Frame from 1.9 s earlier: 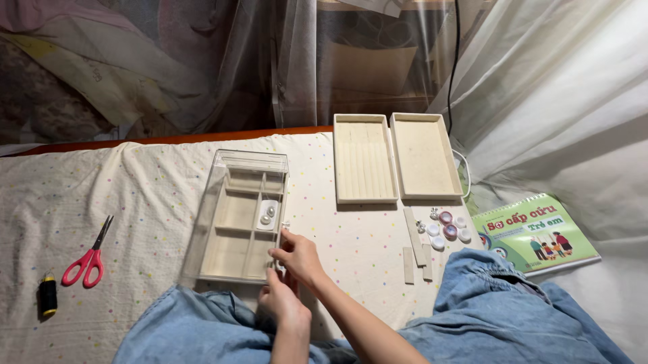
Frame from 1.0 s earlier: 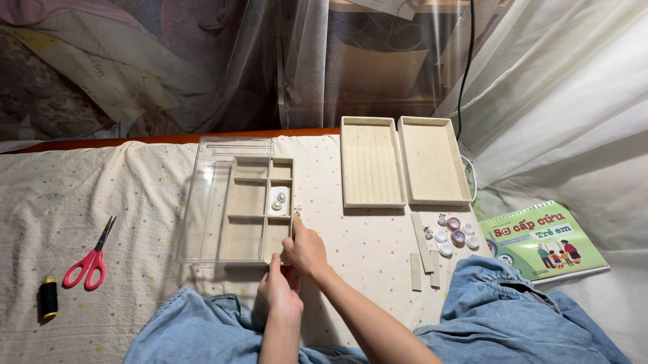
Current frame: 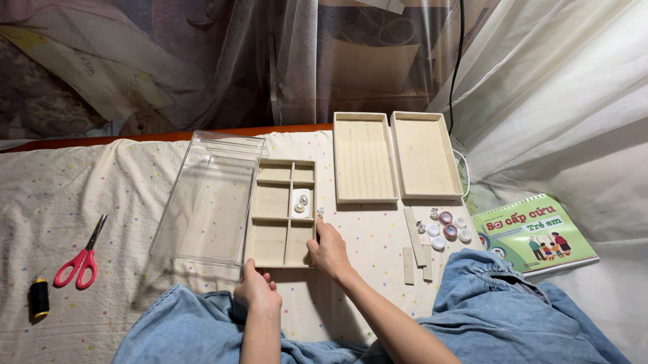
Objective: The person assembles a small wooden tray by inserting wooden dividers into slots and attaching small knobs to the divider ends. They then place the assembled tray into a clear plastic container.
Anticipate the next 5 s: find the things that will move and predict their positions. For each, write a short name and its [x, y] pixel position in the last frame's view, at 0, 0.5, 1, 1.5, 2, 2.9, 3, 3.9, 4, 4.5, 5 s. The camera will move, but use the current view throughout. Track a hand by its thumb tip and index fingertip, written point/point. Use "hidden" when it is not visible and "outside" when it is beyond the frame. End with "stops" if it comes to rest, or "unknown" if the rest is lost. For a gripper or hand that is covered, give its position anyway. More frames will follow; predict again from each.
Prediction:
beige drawer tray: [281, 212] [301, 243] [320, 259] [320, 260] [315, 256] [320, 263] stops
white card with pearl earrings: [302, 203] [302, 203] [302, 203] [302, 203] [329, 241] [346, 240] [351, 239] [402, 221] [402, 221] [402, 221] [397, 225]
left hand: [251, 259]/[258, 267] [278, 272]/[270, 264] [292, 267]/[280, 255] [325, 258]/[319, 250] [324, 261]/[315, 250] [330, 249]/[331, 244] [336, 249]/[336, 244] [388, 237]/[390, 225] [390, 237]/[391, 230] [388, 250]/[390, 235] [333, 263]/[335, 248]
right hand: [313, 241]/[312, 216] [340, 263]/[331, 236] [363, 267]/[360, 252] [352, 257]/[351, 252] [334, 249]/[341, 249] [353, 243]/[357, 247] [358, 242]/[361, 246] [407, 227]/[411, 227] [408, 226]/[411, 226] [406, 230]/[410, 231] [375, 253]/[379, 251]

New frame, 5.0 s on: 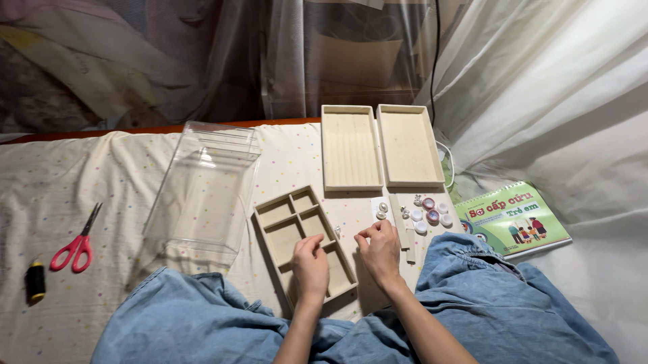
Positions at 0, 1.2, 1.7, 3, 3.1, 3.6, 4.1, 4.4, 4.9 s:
short beige divider strip: [307, 254] [302, 254] [303, 254] [304, 231] [302, 232] [321, 232] [325, 229] [350, 219] [364, 224]
left hand: [317, 248]/[319, 234] [302, 256]/[303, 250] [305, 256]/[305, 249] [305, 242]/[304, 235] [305, 243]/[306, 237] [319, 236]/[320, 234] [326, 239]/[324, 239] [351, 244]/[350, 234] [367, 250]/[361, 236]
right hand: [357, 238]/[361, 237] [319, 267]/[323, 264] [317, 270]/[321, 269] [318, 271]/[323, 268] [319, 268]/[322, 265] [333, 255]/[330, 260] [336, 253]/[335, 256] [358, 243]/[362, 242] [372, 237]/[373, 240]

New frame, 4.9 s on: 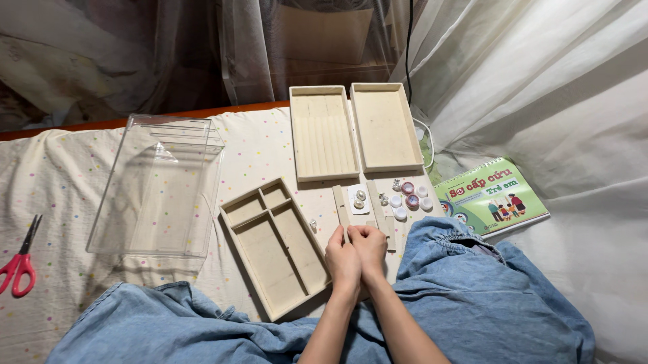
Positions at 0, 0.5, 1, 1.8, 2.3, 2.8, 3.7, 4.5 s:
short beige divider strip: [342, 214] [342, 214] [320, 223] stops
short beige divider strip: [262, 215] [262, 215] [262, 215] [260, 214] [261, 214] [258, 215] [265, 191] [305, 210]
left hand: [346, 241]/[340, 226] [349, 241]/[348, 227] [265, 262]/[265, 240] [257, 217]/[260, 215] [255, 219]/[259, 213] [256, 217]/[258, 213] [269, 193]/[265, 191] [302, 215]/[303, 215]
right hand: [351, 226]/[353, 230] [350, 228]/[355, 231] [311, 248]/[313, 246] [286, 259]/[283, 245] [288, 256]/[285, 247] [285, 253]/[283, 245] [277, 238]/[284, 242] [322, 239]/[318, 235]

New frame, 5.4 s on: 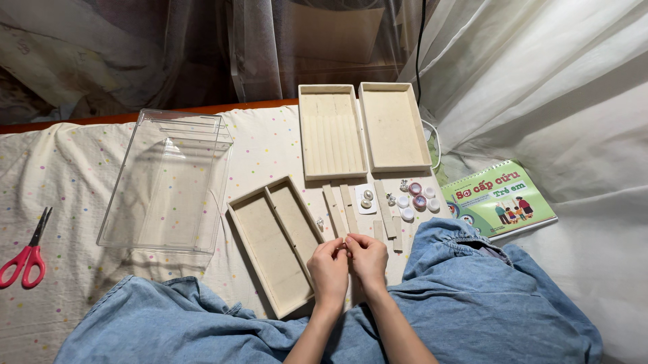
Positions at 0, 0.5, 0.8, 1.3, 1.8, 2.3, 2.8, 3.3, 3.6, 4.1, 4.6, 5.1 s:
beige drawer tray: [282, 246] [282, 246] [282, 246] [281, 246] [279, 248] [279, 248] [279, 248] [274, 249] [268, 251] [269, 253] [268, 249] [297, 241]
long beige divider strip: [290, 240] [290, 240] [289, 241] [286, 238] [290, 227] [325, 210] [346, 209] [331, 212] [318, 227] [318, 235] [312, 230] [312, 230]
left hand: [342, 246]/[340, 238] [324, 252]/[322, 248] [306, 252]/[285, 249] [297, 254]/[289, 252] [303, 247]/[301, 242] [324, 226]/[329, 222] [335, 234]/[333, 229] [321, 243]/[319, 240] [313, 248]/[312, 243] [316, 249]/[300, 240] [312, 246]/[307, 244] [313, 250]/[315, 244]
right hand: [348, 238]/[348, 235] [345, 236]/[345, 240] [326, 250]/[328, 249] [312, 265]/[314, 259] [304, 271]/[312, 254] [352, 245]/[334, 248] [352, 246]/[348, 242] [343, 248]/[343, 239] [337, 254]/[338, 246] [334, 258]/[338, 254] [328, 256]/[326, 251] [329, 258]/[321, 255]

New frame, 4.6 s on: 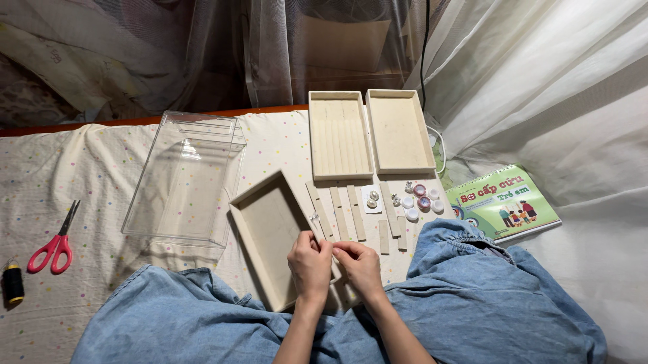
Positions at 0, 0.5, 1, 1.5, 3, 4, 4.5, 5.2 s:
beige drawer tray: [280, 240] [308, 232] [301, 230] [301, 231] [309, 232] [305, 232] stops
small crystal knob: [315, 218] [315, 218] [302, 220] [305, 219] [315, 222] [310, 221] stops
left hand: [322, 239]/[316, 238] [323, 241]/[324, 236] [305, 226]/[302, 209] [315, 224]/[311, 213] [325, 223]/[306, 209] [317, 226]/[311, 215] stops
right hand: [336, 251]/[333, 247] [338, 251]/[329, 248] [319, 244]/[316, 232] [313, 250]/[315, 230] [321, 250]/[321, 234] [316, 251]/[317, 232] stops

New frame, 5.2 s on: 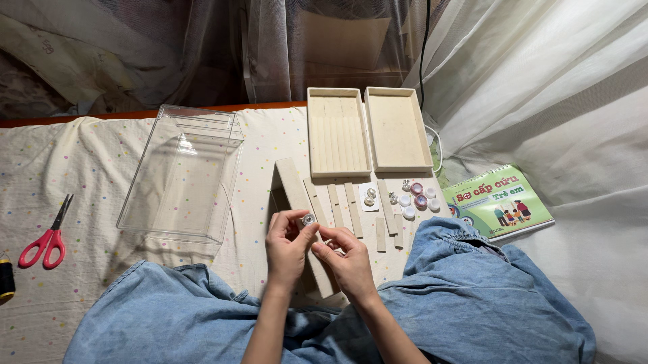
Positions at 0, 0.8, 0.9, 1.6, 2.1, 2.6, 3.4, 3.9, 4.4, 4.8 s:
beige drawer tray: [303, 229] [302, 230] [304, 229] [305, 230] [303, 231] [311, 226] [316, 234] [317, 236] [312, 238] [312, 239]
small crystal knob: [308, 219] [307, 220] [310, 219] [311, 221] [306, 222] [323, 215] [352, 223] [353, 224] [349, 230] [348, 231]
left hand: [316, 225]/[308, 213] [319, 222]/[300, 211] [316, 226]/[297, 198] [312, 229]/[316, 210] [308, 230]/[308, 217] [331, 217]/[319, 210] [290, 255]/[280, 250] [297, 249]/[284, 232] [349, 250]/[339, 246] [347, 250]/[339, 247]
right hand: [314, 248]/[315, 229] [314, 249]/[314, 232] [316, 246]/[315, 229] [318, 247]/[320, 233] [314, 251]/[317, 236] [328, 251]/[328, 228] [356, 218]/[353, 221] [350, 228]/[349, 216] [348, 226]/[349, 227] [351, 222]/[349, 224]

